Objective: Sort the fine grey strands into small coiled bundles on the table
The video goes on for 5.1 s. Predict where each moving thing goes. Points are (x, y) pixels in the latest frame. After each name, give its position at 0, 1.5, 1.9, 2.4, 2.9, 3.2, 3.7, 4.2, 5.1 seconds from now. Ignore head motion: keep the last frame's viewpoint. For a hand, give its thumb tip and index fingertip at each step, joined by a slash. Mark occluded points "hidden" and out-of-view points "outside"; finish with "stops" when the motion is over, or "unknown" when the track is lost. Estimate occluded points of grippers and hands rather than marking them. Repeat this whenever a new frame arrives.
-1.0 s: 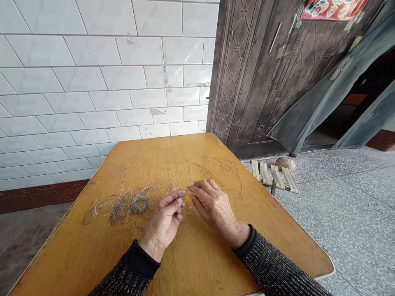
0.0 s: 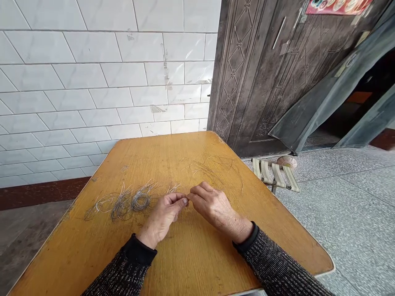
fine grey strand: (188, 198) (188, 199) (189, 195) (185, 188) (188, 194) (188, 193) (204, 252) (198, 290) outside
left hand: (189, 198)/(190, 202) (187, 199)/(187, 203) (187, 198)/(186, 197) (177, 189)/(178, 189) (185, 194)/(186, 195) (183, 192)/(186, 195) (203, 252)/(202, 242) outside/(198, 285) outside/(183, 293)
right hand: (193, 197)/(190, 200) (193, 196)/(191, 194) (193, 191)/(197, 193) (193, 189)/(191, 188) (192, 193)/(192, 194) (196, 195)/(191, 194) (223, 250)/(209, 233) (204, 295)/(197, 295) outside

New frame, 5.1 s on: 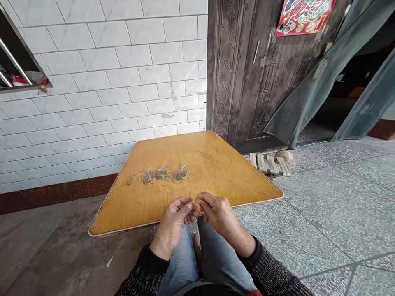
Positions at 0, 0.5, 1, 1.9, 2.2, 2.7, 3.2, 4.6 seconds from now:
fine grey strand: (194, 203) (190, 202) (187, 191) (194, 161) (191, 161) (190, 162) stops
left hand: (194, 204)/(192, 201) (190, 204)/(188, 207) (189, 192)/(188, 196) (196, 163)/(195, 164) (191, 162)/(190, 164) (190, 162)/(189, 164) (196, 167)/(194, 170) (192, 164)/(191, 167)
right hand: (198, 200)/(195, 208) (195, 199)/(194, 207) (193, 193)/(191, 198) (193, 159)/(194, 159) (193, 160)/(194, 161) (192, 162)/(192, 163) (195, 158)/(191, 159) (196, 163)/(196, 167)

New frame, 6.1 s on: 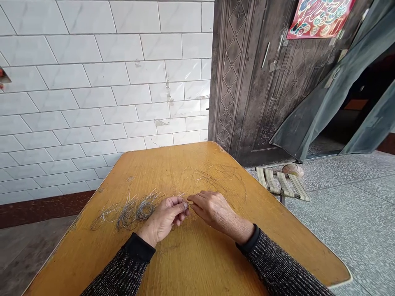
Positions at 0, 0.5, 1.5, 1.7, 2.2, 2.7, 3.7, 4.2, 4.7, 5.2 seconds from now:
fine grey strand: (189, 203) (189, 204) (187, 196) (187, 194) (185, 191) (186, 193) (187, 197) stops
left hand: (190, 204)/(187, 209) (190, 207)/(191, 206) (183, 198)/(182, 200) (181, 197)/(181, 198) (171, 193)/(171, 191) (180, 197)/(181, 195) (189, 201)/(184, 199) stops
right hand: (192, 203)/(192, 205) (192, 201)/(196, 206) (198, 199)/(194, 200) (197, 197)/(193, 197) (199, 191)/(198, 199) (190, 191)/(191, 198) (187, 197)/(191, 201) (189, 197)/(193, 197) (190, 197)/(194, 200) (190, 195)/(193, 194)

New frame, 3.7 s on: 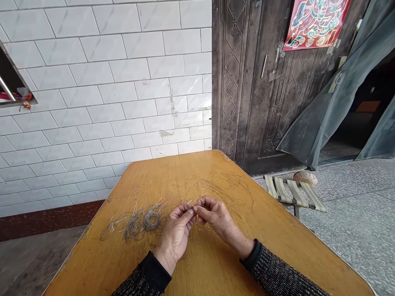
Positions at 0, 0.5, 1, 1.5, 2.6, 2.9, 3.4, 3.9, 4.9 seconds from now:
fine grey strand: (193, 207) (194, 206) (194, 206) (194, 205) (194, 203) (192, 206) (193, 209) (192, 207) (201, 215)
left hand: (195, 211)/(191, 209) (194, 209)/(192, 207) (193, 208)/(192, 209) (194, 209)/(192, 209) (191, 207)/(188, 206) (190, 207)/(189, 206) (193, 209)/(192, 211) (189, 206)/(190, 208) (199, 215)/(195, 221)
right hand: (193, 207)/(197, 210) (195, 206)/(199, 207) (196, 207)/(200, 209) (196, 205)/(199, 203) (201, 199)/(200, 205) (197, 213)/(196, 210) (194, 217)/(196, 219) (198, 209)/(199, 214) (210, 200)/(205, 198)

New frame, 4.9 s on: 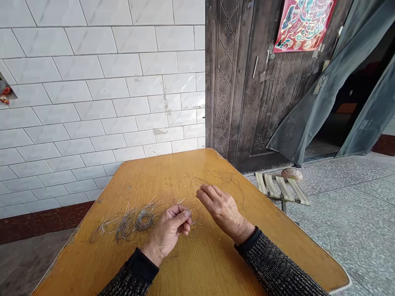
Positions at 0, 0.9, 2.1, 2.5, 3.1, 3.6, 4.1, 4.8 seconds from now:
fine grey strand: (194, 213) (191, 191) (190, 187) (212, 174) hidden hidden hidden hidden
fine grey strand: hidden hidden hidden hidden (218, 197) (223, 196) (215, 185) (185, 204)
left hand: (191, 213)/(187, 219) (183, 205)/(180, 210) (165, 200)/(170, 197) (187, 222)/(197, 220) (188, 224)/(199, 223) (188, 224)/(198, 223) (181, 214)/(191, 210) (177, 203)/(179, 200)
right hand: (202, 197)/(197, 196) (204, 189)/(203, 196) (200, 192)/(204, 199) (225, 173)/(225, 176) (219, 195)/(225, 201) (223, 193)/(224, 198) (218, 184)/(224, 193) (197, 204)/(199, 208)

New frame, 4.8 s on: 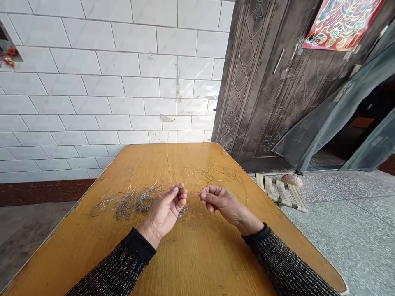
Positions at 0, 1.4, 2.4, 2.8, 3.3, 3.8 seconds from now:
fine grey strand: (188, 192) (182, 181) (191, 185) (192, 194) (191, 203) (192, 204)
left hand: (180, 190)/(183, 188) (187, 195)/(190, 189) (189, 199)/(196, 192) (187, 205)/(198, 207) (187, 211)/(192, 220) (193, 207)/(193, 220)
right hand: (202, 194)/(203, 198) (198, 197)/(192, 195) (205, 199)/(197, 197) (203, 200)/(194, 200) (200, 205)/(194, 205) (198, 207)/(196, 210)

